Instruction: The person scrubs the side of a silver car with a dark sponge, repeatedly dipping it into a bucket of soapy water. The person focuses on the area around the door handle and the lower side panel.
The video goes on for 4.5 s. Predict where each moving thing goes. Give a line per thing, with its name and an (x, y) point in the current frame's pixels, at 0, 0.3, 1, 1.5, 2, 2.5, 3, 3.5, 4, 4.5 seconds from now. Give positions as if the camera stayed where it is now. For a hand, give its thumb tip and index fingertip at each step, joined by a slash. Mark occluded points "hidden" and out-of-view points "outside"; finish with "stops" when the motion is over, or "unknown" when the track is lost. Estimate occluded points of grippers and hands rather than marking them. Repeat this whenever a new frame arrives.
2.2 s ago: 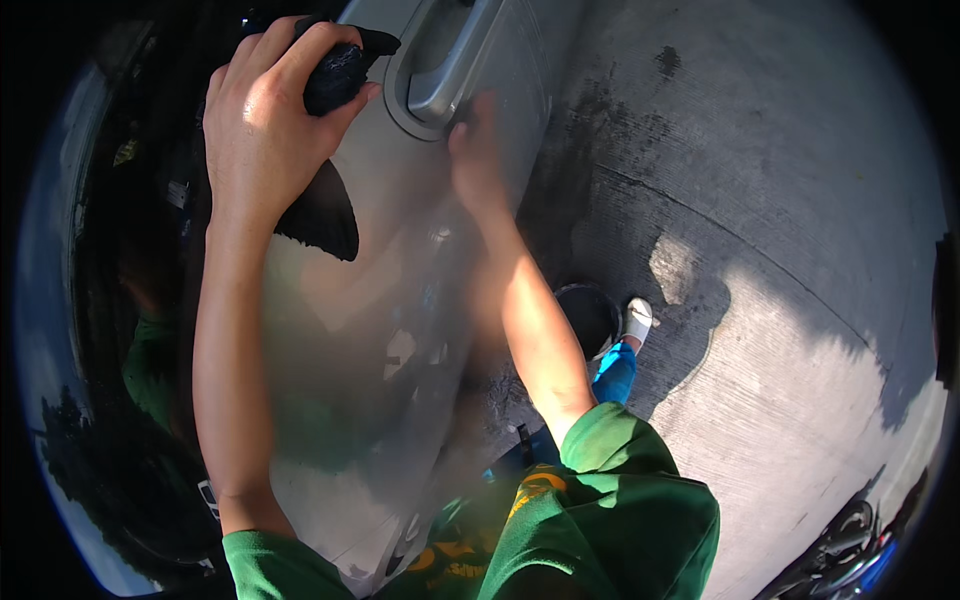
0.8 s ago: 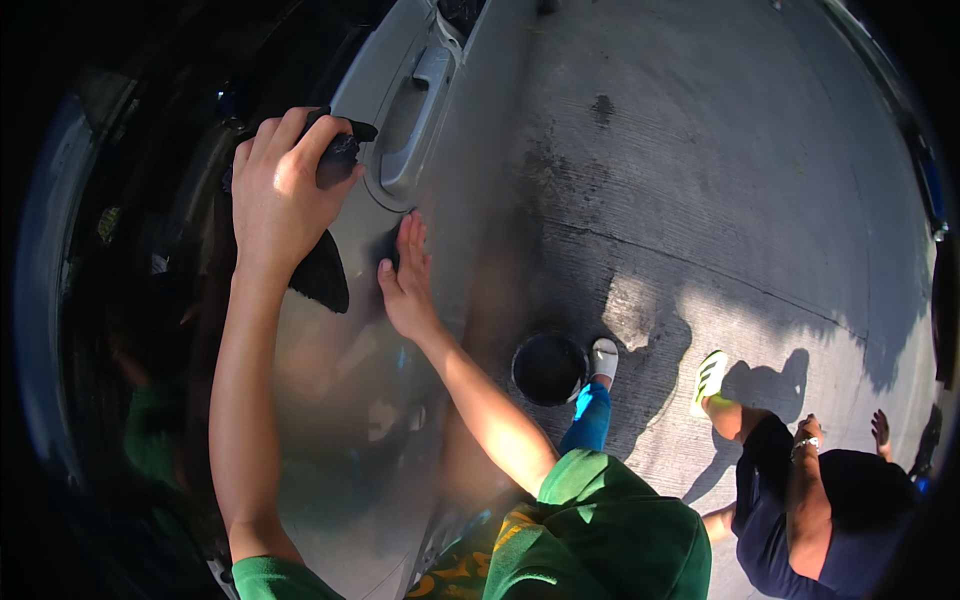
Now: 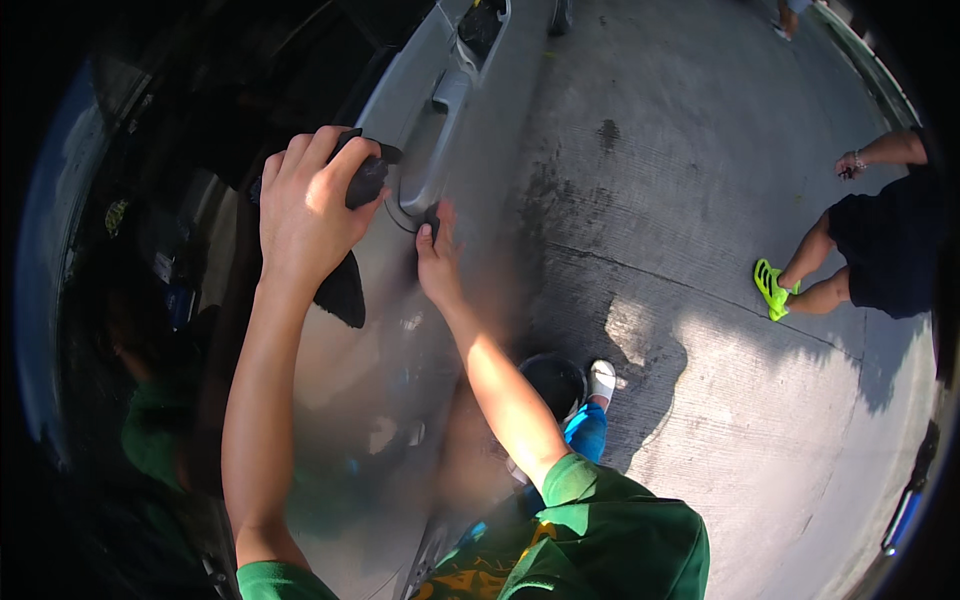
black wet cloth: (360, 183) (346, 194) (344, 193) (345, 193) (345, 188) (352, 193) (363, 185) (362, 191) (353, 194) (344, 193)
small gray sandpaper sheet: (432, 223) (383, 363) (426, 227) (411, 244) (404, 262) (394, 321) (377, 374) (393, 348) (382, 370) (381, 356)
right hand: (409, 247)/(435, 214) (365, 384)/(382, 337) (405, 243)/(434, 212) (390, 268)/(418, 228) (385, 275)/(415, 235) (379, 342)/(399, 298) (364, 378)/(389, 326) (381, 367)/(398, 321) (362, 395)/(383, 345) (364, 384)/(386, 333)

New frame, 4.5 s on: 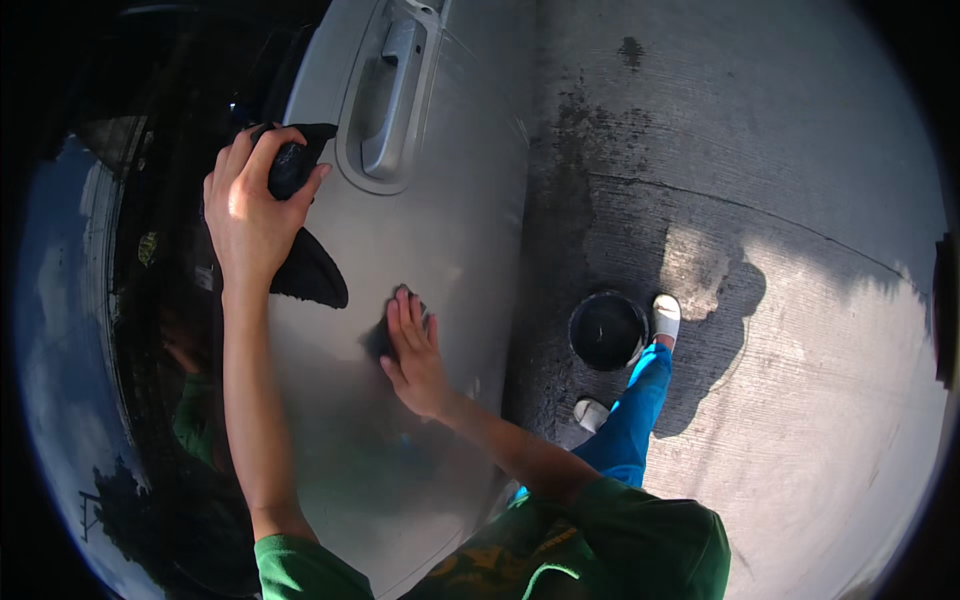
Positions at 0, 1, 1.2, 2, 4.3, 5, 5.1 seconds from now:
black wet cloth: (290, 177) (302, 249) (304, 254) (296, 267) (453, 371) (366, 255) (396, 323)
small gray sandpaper sheet: (393, 325) (418, 201) (356, 318) (342, 224) (661, 372) (698, 357) (678, 381)
left hand: (314, 169)/(291, 144) (311, 164)/(287, 138) (316, 174)/(295, 146) (314, 166)/(291, 141) (481, 370)/(400, 363) (376, 303)/(377, 264) (395, 373)/(403, 342)
right hand: (380, 356)/(393, 301) (392, 245)/(412, 200) (342, 347)/(354, 283) (350, 240)/(381, 191) (661, 368)/(660, 354) (699, 351)/(699, 342) (674, 372)/(674, 364)

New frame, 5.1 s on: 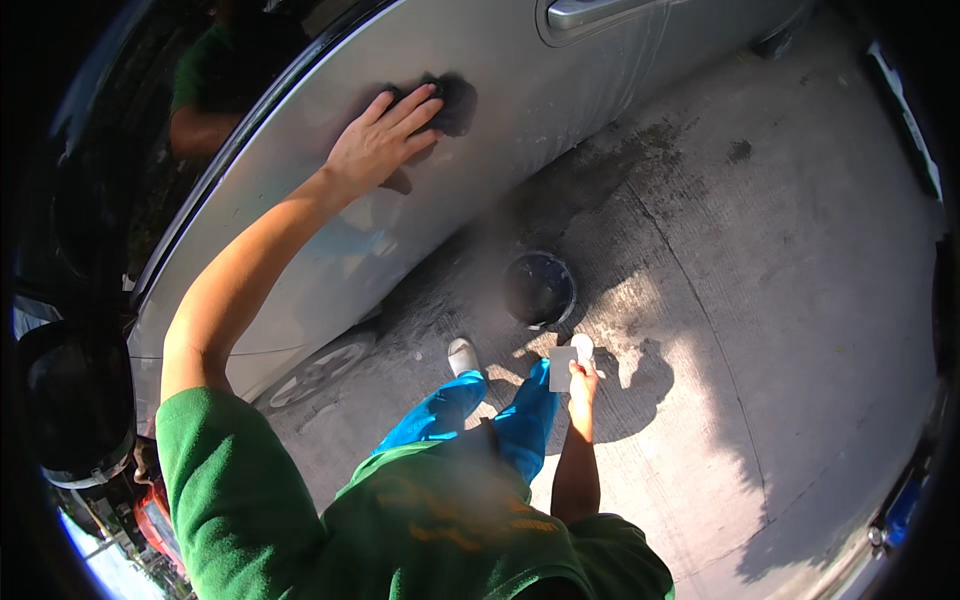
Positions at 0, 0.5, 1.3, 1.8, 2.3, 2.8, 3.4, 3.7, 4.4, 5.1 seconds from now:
black wet cloth: (438, 111) (411, 230) (608, 284) (566, 282) (504, 274) (317, 59) outside outside outside outside
small gray sandpaper sheet: (564, 367) (491, 308) hidden hidden (544, 234) (541, 275) (541, 200) (365, 174) (550, 170) (570, 63)
left hand: (394, 147)/(427, 129) (417, 266)/(421, 226) (281, 245)/(249, 217) (306, 235)/(327, 249) (480, 258)/(473, 226) (349, 81)/(328, 51) outside outside outside outside
right hand: (567, 358)/(571, 353) (493, 309)/(498, 298) (639, 282)/(625, 256) (582, 277)/(572, 251) (533, 241)/(533, 227) (545, 275)/(542, 265) (538, 221)/(547, 214) (384, 186)/(421, 101) (542, 182)/(552, 171) (512, 83)/(545, 78)

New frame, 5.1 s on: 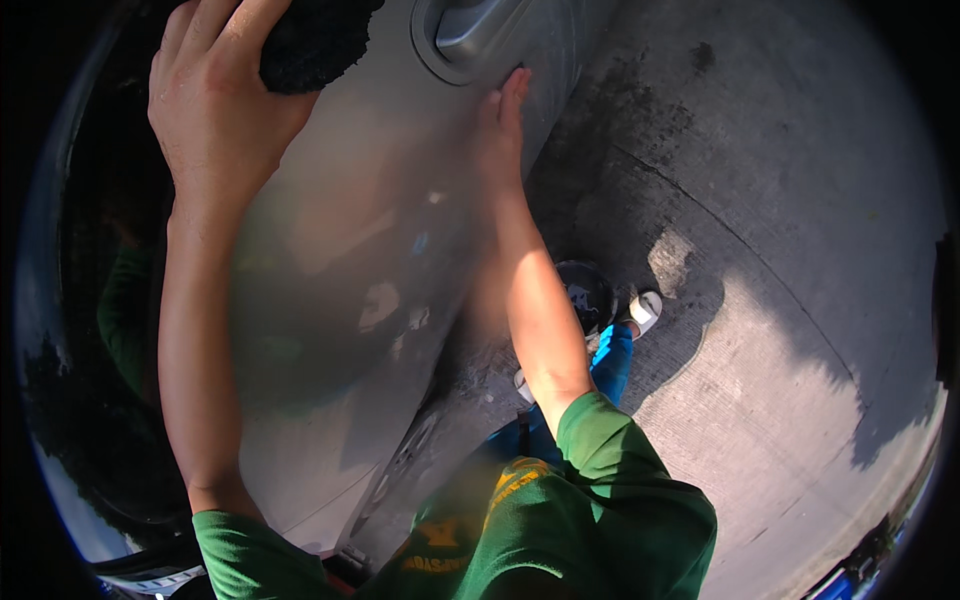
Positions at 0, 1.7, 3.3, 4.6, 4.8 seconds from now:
black wet cloth: (315, 37) (330, 3) outside outside outside
small gray sandpaper sheet: (504, 90) (430, 195) (572, 3) outside (482, 132)
left hand: (317, 11)/outside (308, 16)/outside outside outside outside
right hand: (453, 153)/(485, 119) (405, 203)/(445, 147) (540, 11)/outside (527, 6)/outside (445, 139)/(482, 89)

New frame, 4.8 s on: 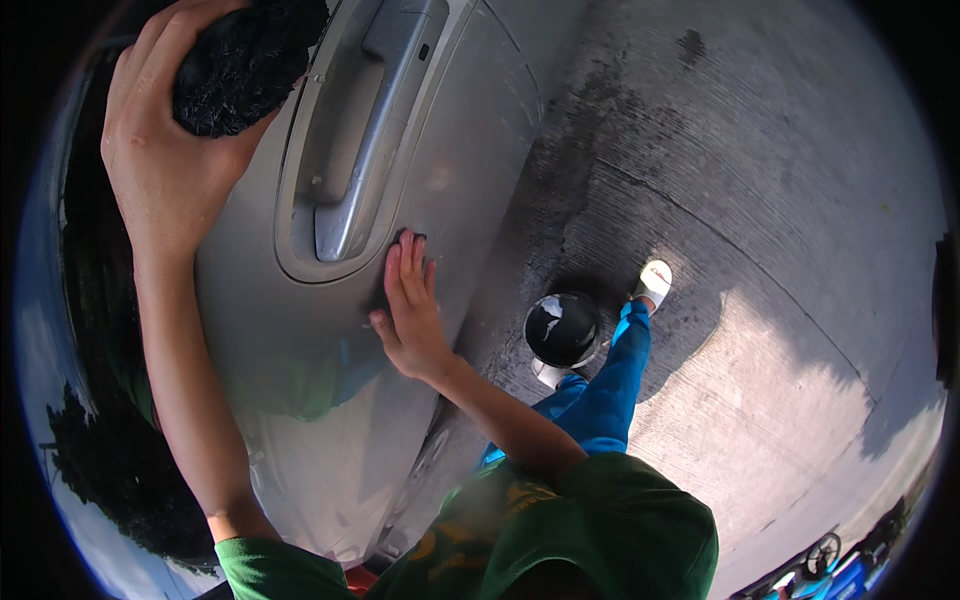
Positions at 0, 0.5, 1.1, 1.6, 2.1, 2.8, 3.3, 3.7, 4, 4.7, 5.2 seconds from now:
black wet cloth: (245, 63) (247, 64) (243, 57) (231, 60) (244, 54) (262, 85) (284, 89) (276, 82) (278, 65) (278, 68) (269, 87)
small gray sandpaper sheet: (405, 267) (403, 250) hidden hidden (484, 51) (395, 276) (388, 292) (450, 102) (483, 21) (394, 291) (390, 302)
left hand: (261, 70)/(239, 5) (263, 71)/(244, 5) (250, 79)/(234, 14) (267, 68)/outside (270, 57)/outside (264, 57)/(234, 19) (274, 46)/(245, 7) (284, 44)/(256, 4) stops
right hand: (372, 282)/(398, 218) (382, 258)/(407, 199) (454, 135)/(482, 96) (468, 123)/(497, 94) (443, 97)/(480, 58) (380, 266)/(410, 205) (360, 292)/(396, 226) (423, 144)/(458, 93) (454, 74)/(482, 33) (384, 278)/(417, 217) (377, 297)/(408, 236)

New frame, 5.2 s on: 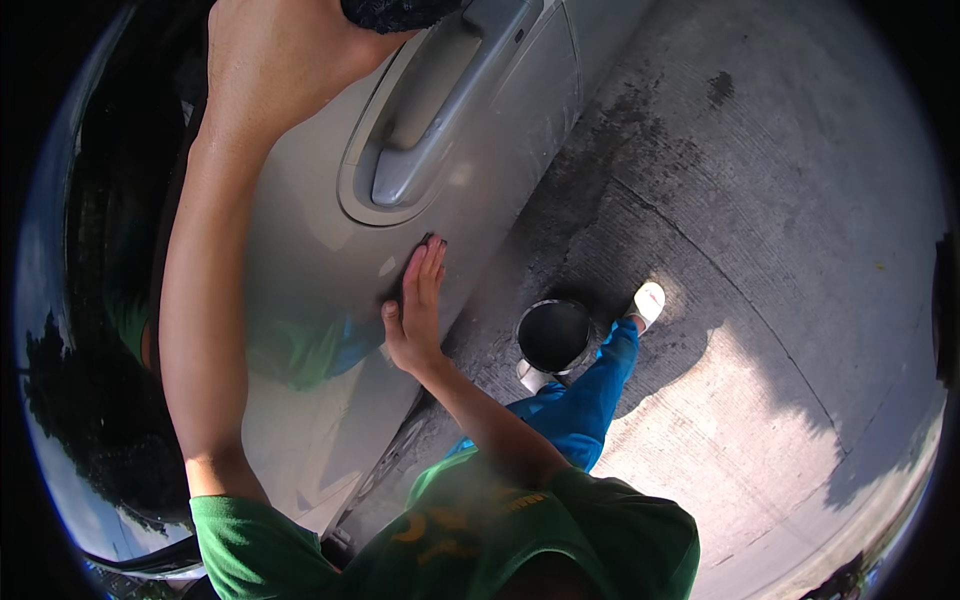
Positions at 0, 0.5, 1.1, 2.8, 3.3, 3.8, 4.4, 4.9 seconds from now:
black wet cloth: (398, 12) (392, 5) outside hidden hidden hidden outside outside
small gray sandpaper sheet: (414, 268) (400, 265) (443, 213) (537, 80) (536, 85) (553, 61) (446, 182) (446, 194)
right hand: (403, 261)/(443, 208) (390, 264)/(429, 208) (434, 199)/(464, 150) (499, 101)/(540, 66) (495, 114)/(534, 81) (519, 75)/(552, 51) (435, 182)/(475, 133) (438, 165)/(483, 118)

